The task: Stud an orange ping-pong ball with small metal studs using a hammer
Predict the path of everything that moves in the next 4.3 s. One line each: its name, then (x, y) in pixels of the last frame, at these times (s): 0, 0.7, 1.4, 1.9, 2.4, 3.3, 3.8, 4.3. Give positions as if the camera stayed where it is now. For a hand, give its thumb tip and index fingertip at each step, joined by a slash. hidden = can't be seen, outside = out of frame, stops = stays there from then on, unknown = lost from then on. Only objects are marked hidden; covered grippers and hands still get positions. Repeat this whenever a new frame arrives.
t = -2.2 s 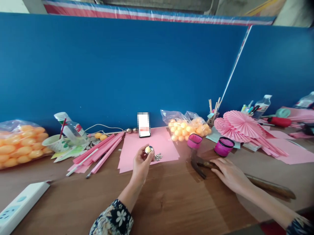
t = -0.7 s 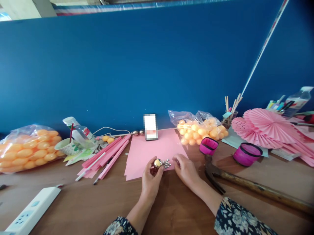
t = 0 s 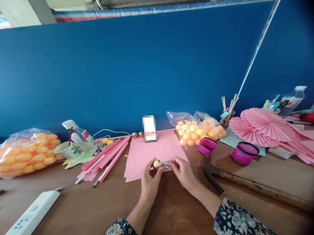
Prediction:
right hand: (172, 162)/(170, 165) (172, 165)/(167, 164) (171, 163)/(167, 164) (170, 165)/(169, 166) (170, 165)/(168, 165) (169, 166)/(167, 167) stops

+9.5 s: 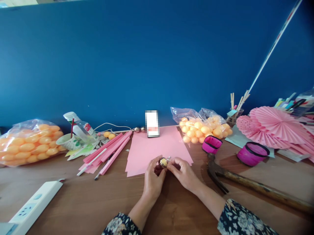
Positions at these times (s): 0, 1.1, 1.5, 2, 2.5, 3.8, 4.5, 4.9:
right hand: (170, 165)/(169, 167) (169, 166)/(169, 167) (170, 166)/(169, 167) (169, 166)/(169, 168) (169, 166)/(169, 168) (170, 165)/(167, 162) (170, 170)/(168, 160) (169, 172)/(167, 162)

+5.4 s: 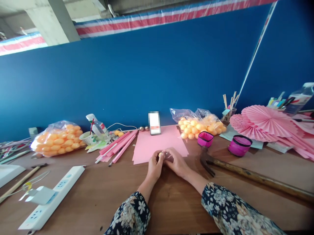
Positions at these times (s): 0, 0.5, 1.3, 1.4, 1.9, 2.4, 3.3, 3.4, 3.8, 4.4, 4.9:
orange ping-pong ball with metal studs: (162, 155) (161, 157) (159, 154) (160, 154) (164, 167) (163, 168) (163, 169) (162, 168) (159, 168) (161, 168) (162, 170)
claw hammer with wooden handle: (251, 175) (251, 175) (251, 175) (257, 179) (233, 190) (208, 197) (202, 198) (203, 196) (206, 195) (204, 196) (198, 195)
left hand: (163, 154)/(165, 152) (164, 155)/(166, 153) (164, 155)/(159, 149) (165, 156)/(160, 149) (168, 172)/(164, 162) (169, 172)/(164, 163) (169, 173)/(163, 165) (168, 172)/(162, 163) (166, 172)/(160, 163) stops
right hand: (166, 160)/(163, 153) (165, 160)/(163, 155) (230, 169)/(224, 160) (230, 169)/(224, 162) (215, 174)/(212, 176) (193, 192)/(189, 181) (189, 193)/(185, 180) (190, 191)/(186, 180) (193, 190)/(188, 182) (190, 190)/(185, 182) (186, 189)/(183, 183)

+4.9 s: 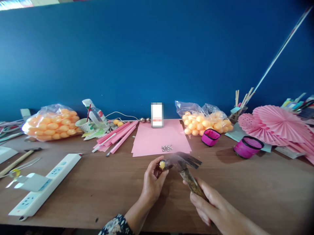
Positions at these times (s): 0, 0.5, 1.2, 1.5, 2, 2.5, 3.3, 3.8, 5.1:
claw hammer with wooden handle: (198, 193) (201, 188) (196, 189) (195, 187) (198, 186) (199, 189) (199, 192) (202, 190) (199, 190)
right hand: (193, 192)/(187, 182) (193, 186)/(187, 182) (192, 187)/(186, 185) (191, 186)/(186, 183) (193, 185)/(186, 180) (193, 189)/(188, 175) (193, 192)/(187, 187) (197, 189)/(190, 181) (193, 190)/(186, 179)

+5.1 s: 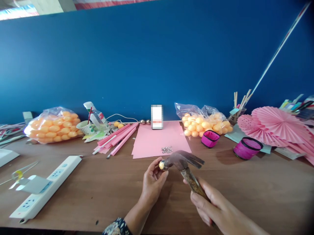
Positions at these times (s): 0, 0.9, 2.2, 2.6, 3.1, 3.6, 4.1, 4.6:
orange ping-pong ball with metal studs: (163, 165) (162, 166) (164, 167) (163, 166) (165, 166) (167, 168) (164, 145) (158, 144)
claw hammer with wooden handle: (198, 191) (197, 192) (198, 191) (234, 185) (264, 189) (261, 184) (250, 177) (225, 173)
left hand: (168, 171)/(162, 158) (168, 171)/(163, 159) (168, 172)/(164, 160) (167, 170)/(161, 160) (169, 171)/(164, 160) (170, 172)/(166, 161) (169, 150)/(166, 140) (162, 147)/(158, 140)
right hand: (192, 191)/(185, 181) (191, 192)/(185, 188) (193, 191)/(187, 184) (215, 181)/(208, 169) (229, 174)/(224, 166) (229, 172)/(226, 165) (229, 171)/(227, 161) (167, 172)/(160, 164)

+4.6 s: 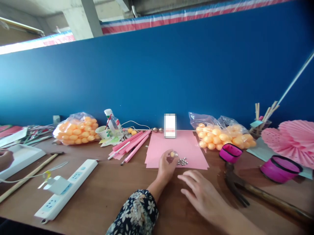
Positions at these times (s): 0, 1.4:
orange ping-pong ball with metal studs: (174, 155) (225, 165)
left hand: (178, 158)/(173, 150) (236, 178)/(216, 149)

